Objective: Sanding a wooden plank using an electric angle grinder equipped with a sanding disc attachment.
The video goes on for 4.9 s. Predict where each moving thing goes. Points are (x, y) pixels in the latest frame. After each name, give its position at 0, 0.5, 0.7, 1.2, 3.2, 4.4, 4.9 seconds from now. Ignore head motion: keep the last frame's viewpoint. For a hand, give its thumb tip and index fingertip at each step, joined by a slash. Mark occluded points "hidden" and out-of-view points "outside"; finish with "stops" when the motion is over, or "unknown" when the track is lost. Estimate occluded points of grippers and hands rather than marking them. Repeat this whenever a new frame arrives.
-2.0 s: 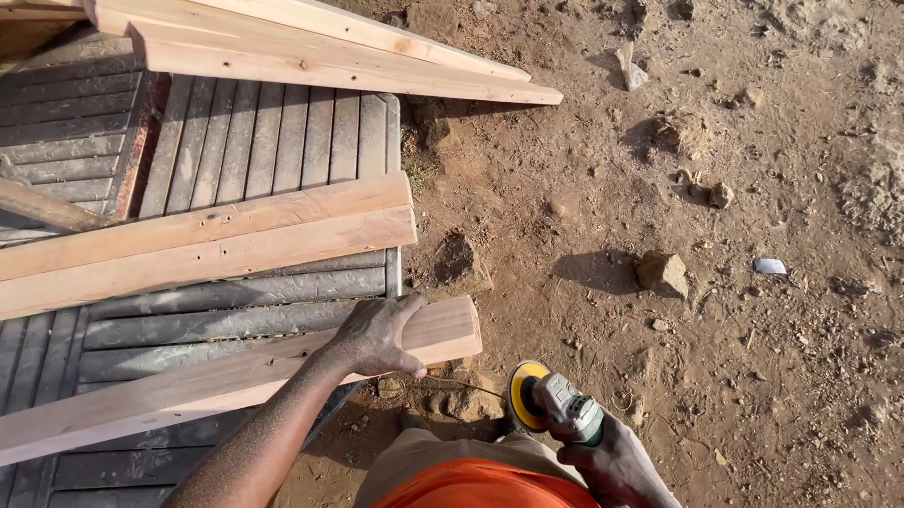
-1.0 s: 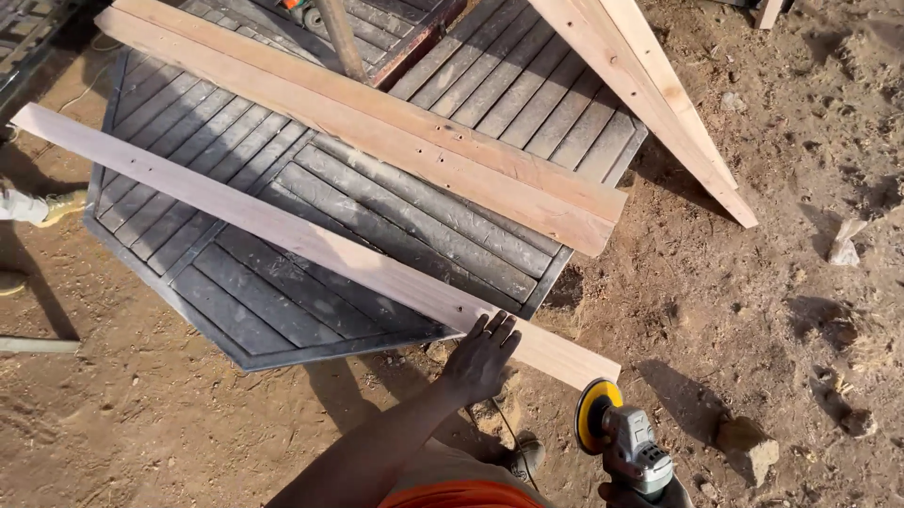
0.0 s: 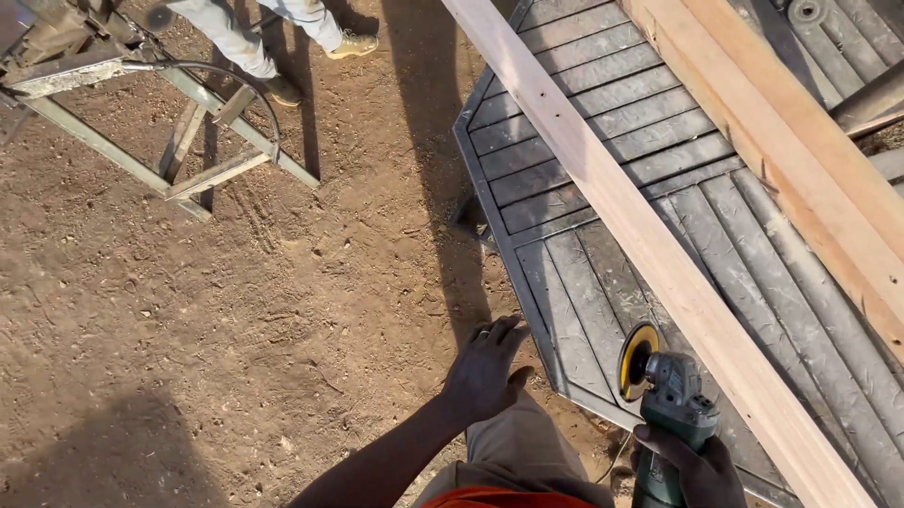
long pale wooden plank with drilled holes: (643, 237) (643, 237) (643, 237) (643, 237) (570, 130) (522, 141) (490, 224)
green angle grinder with yellow sanding disc: (672, 412) (566, 190) (560, 148) (501, 54) outside outside (41, 26)
left hand: (534, 369)/(531, 329) (440, 169)/(447, 150) (431, 127)/(433, 102) (431, 11)/(450, 2) outside outside outside
right hand: (637, 433)/(652, 427) (539, 204)/(544, 211) (533, 161)/(536, 169) (447, 67)/(471, 61) outside outside (86, 11)/(62, 35)

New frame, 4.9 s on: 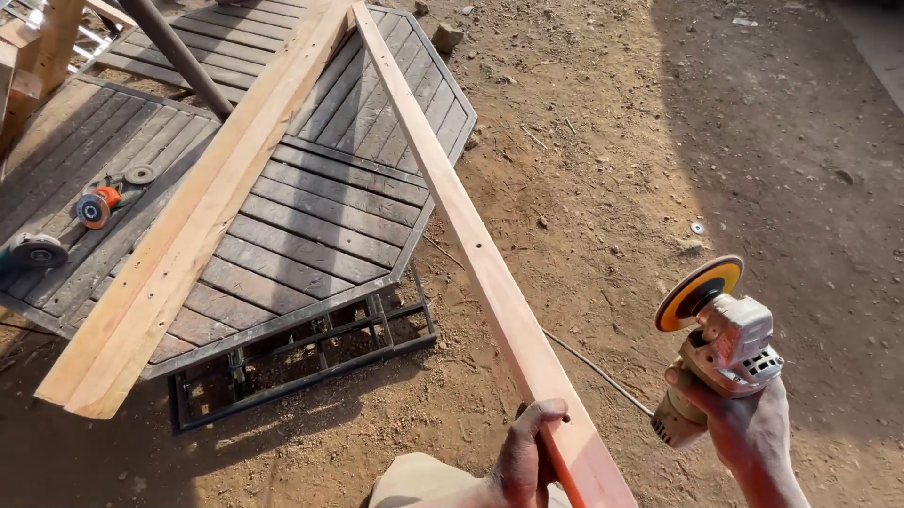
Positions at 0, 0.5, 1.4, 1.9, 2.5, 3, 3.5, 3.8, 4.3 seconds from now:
long pale wooden plank with drilled holes: (449, 195) (517, 151) (597, 163) (605, 150) (685, 79) (712, 18) outside outside outside
green angle grinder with yellow sanding disc: (720, 353) (828, 283) (885, 231) (888, 256) (898, 90) outside outside outside outside
left hand: (557, 404)/(564, 412) (656, 367)/(595, 356) (696, 291)/(723, 272) (711, 284)/(741, 266) (829, 194)/(825, 182) (848, 107)/(840, 98) (870, 28)/(872, 18) outside outside
right hand: (674, 375)/(705, 354) (775, 292)/(805, 271) (897, 262)/(859, 224) (902, 266)/(877, 241) (903, 127)/(886, 91) outside/(887, 11) outside outside outside

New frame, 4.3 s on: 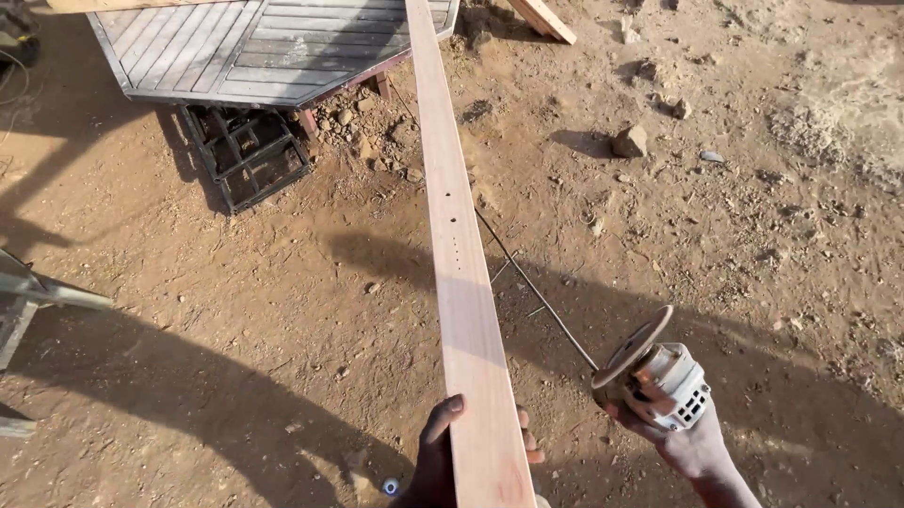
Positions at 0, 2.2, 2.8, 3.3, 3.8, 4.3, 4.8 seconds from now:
long pale wooden plank with drilled holes: (449, 198) hidden outside outside outside outside outside
green angle grinder with yellow sanding disc: (657, 381) hidden hidden outside outside outside outside

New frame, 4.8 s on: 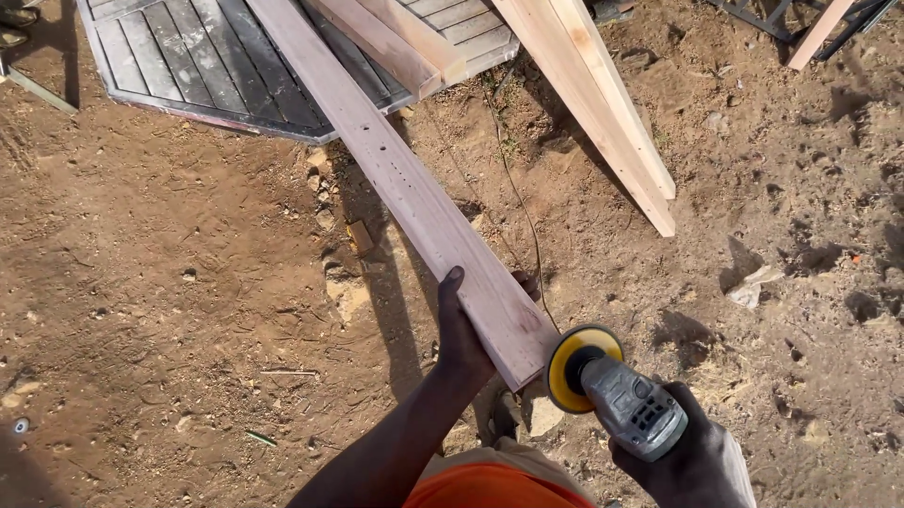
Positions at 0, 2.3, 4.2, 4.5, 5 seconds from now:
long pale wooden plank with drilled holes: (379, 147) (364, 116) (328, 119) (354, 125) (354, 115)
green angle grinder with yellow sanding disc: (626, 404) (622, 437) (616, 451) (597, 457) (555, 420)
left hand: (458, 272)/(518, 272) (526, 254)/(488, 260) (434, 247)/(459, 235) (480, 237)/(467, 250) (497, 222)/(496, 236)
right hand: (615, 441)/(650, 393) (593, 430)/(629, 464) (583, 472)/(637, 462) (564, 467)/(619, 441) (547, 450)/(588, 438)

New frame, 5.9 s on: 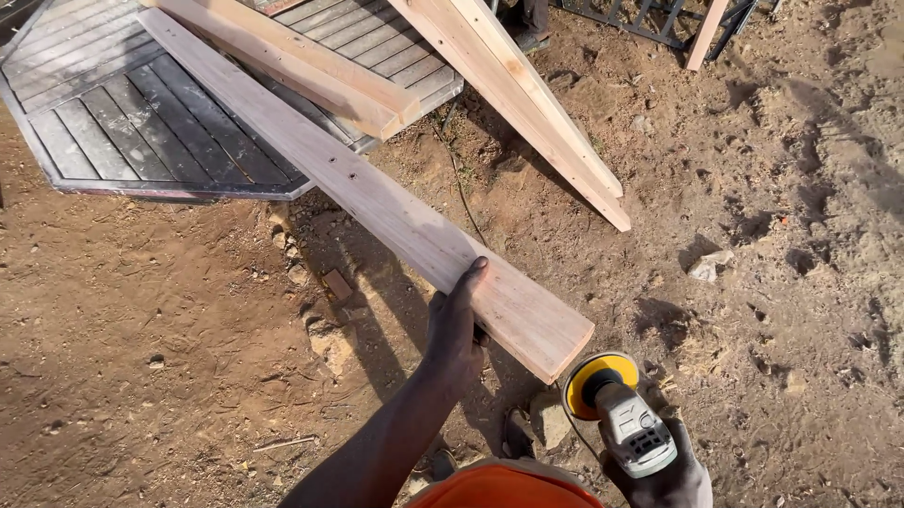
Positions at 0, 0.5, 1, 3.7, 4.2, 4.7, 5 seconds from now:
long pale wooden plank with drilled holes: (332, 164) (303, 206) (281, 202) (230, 129) (200, 93) (182, 70) (182, 70)
green angle grinder with yellow sanding disc: (630, 423) (633, 420) (609, 459) (520, 206) (438, 118) (379, 95) (376, 93)
left hand: (484, 259)/(471, 288) (394, 306)/(441, 301) (398, 304)/(445, 297) (317, 198)/(335, 215) (345, 151)/(336, 163) (354, 125)/(352, 113) (334, 104)/(354, 109)
right hand: (603, 438)/(642, 418) (631, 436)/(620, 428) (601, 498)/(621, 436) (497, 225)/(508, 199) (412, 99)/(420, 111) (356, 68)/(366, 79) (353, 72)/(362, 82)

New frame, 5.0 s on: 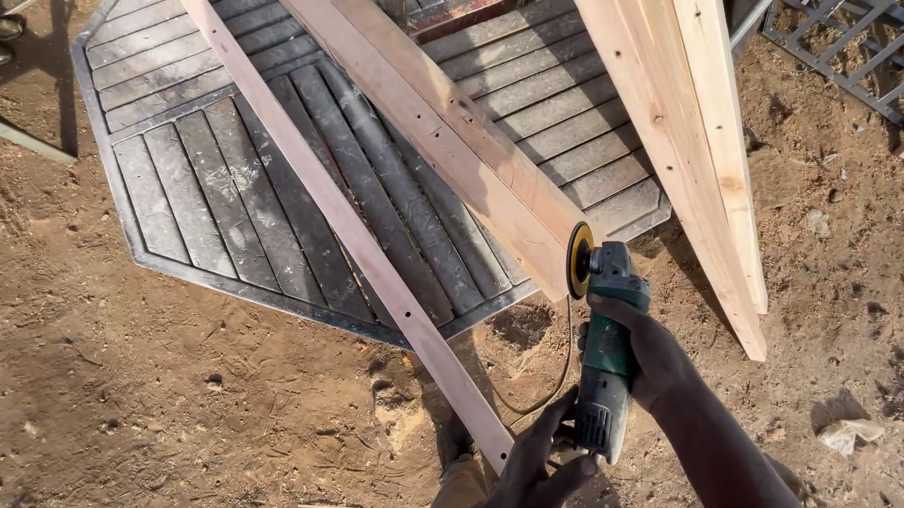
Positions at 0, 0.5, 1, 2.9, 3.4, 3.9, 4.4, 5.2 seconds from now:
long pale wooden plank with drilled holes: (319, 183) (319, 183) (319, 183) (346, 242) (371, 272) (358, 272) (368, 271) (403, 255)
green angle grinder with yellow sanding disc: (609, 336) (510, 275) (453, 245) stops
left hand: (589, 450)/(586, 387) (545, 330)/(528, 321) (490, 274)/(455, 285) (381, 251)/(339, 260) (387, 265)/(385, 259) (416, 297)/(411, 281) (414, 385)/(405, 373) (451, 364)/(485, 349)
right hand: (588, 305)/(590, 307) (513, 304)/(526, 304) (529, 385)/(534, 400) unknown

